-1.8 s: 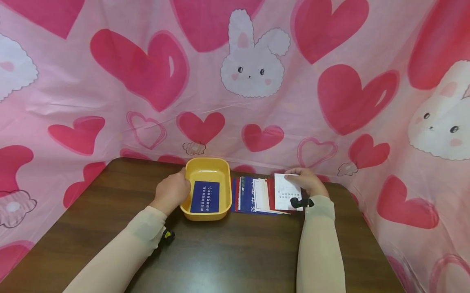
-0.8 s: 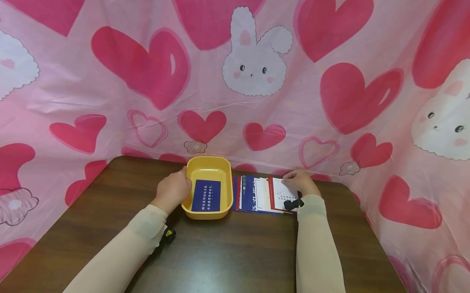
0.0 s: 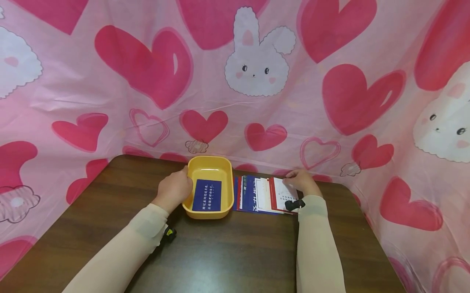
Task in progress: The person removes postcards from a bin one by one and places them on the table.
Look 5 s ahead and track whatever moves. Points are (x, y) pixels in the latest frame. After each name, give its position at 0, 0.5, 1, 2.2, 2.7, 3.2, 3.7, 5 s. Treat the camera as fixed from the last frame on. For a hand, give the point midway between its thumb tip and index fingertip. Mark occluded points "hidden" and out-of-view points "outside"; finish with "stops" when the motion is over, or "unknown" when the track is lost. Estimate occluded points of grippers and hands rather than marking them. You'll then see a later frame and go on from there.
blue postcard with white text: (207, 196) (207, 196) (207, 196) (207, 196) (206, 195) (206, 187) (230, 171) (299, 189)
right hand: (286, 181) (271, 172) (245, 171) (200, 185) (201, 186) (206, 170) (235, 153) (296, 169)

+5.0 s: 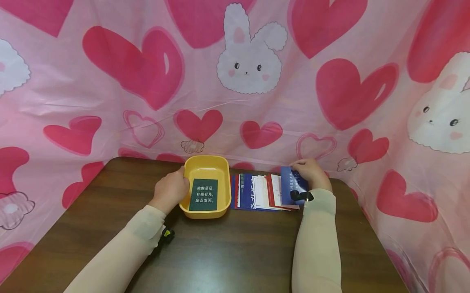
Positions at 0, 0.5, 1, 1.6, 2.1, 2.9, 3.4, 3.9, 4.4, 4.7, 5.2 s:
blue postcard with white text: (295, 186) (291, 189) (288, 189) stops
right hand: (292, 166) (288, 171) (285, 175) (283, 178) (284, 179) (259, 164) (206, 166) (199, 182) (199, 189) (199, 189) (199, 178)

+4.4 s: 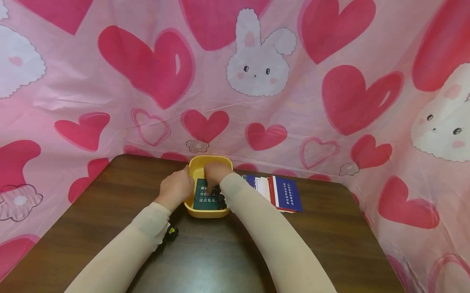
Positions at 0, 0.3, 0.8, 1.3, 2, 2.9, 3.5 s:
dark green postcard with white text: (208, 195) (207, 195) (207, 189) (217, 175) (255, 166) (291, 183) (295, 189)
right hand: (204, 188) (204, 188) (203, 177) (215, 160) (256, 148) (290, 167) (294, 176)

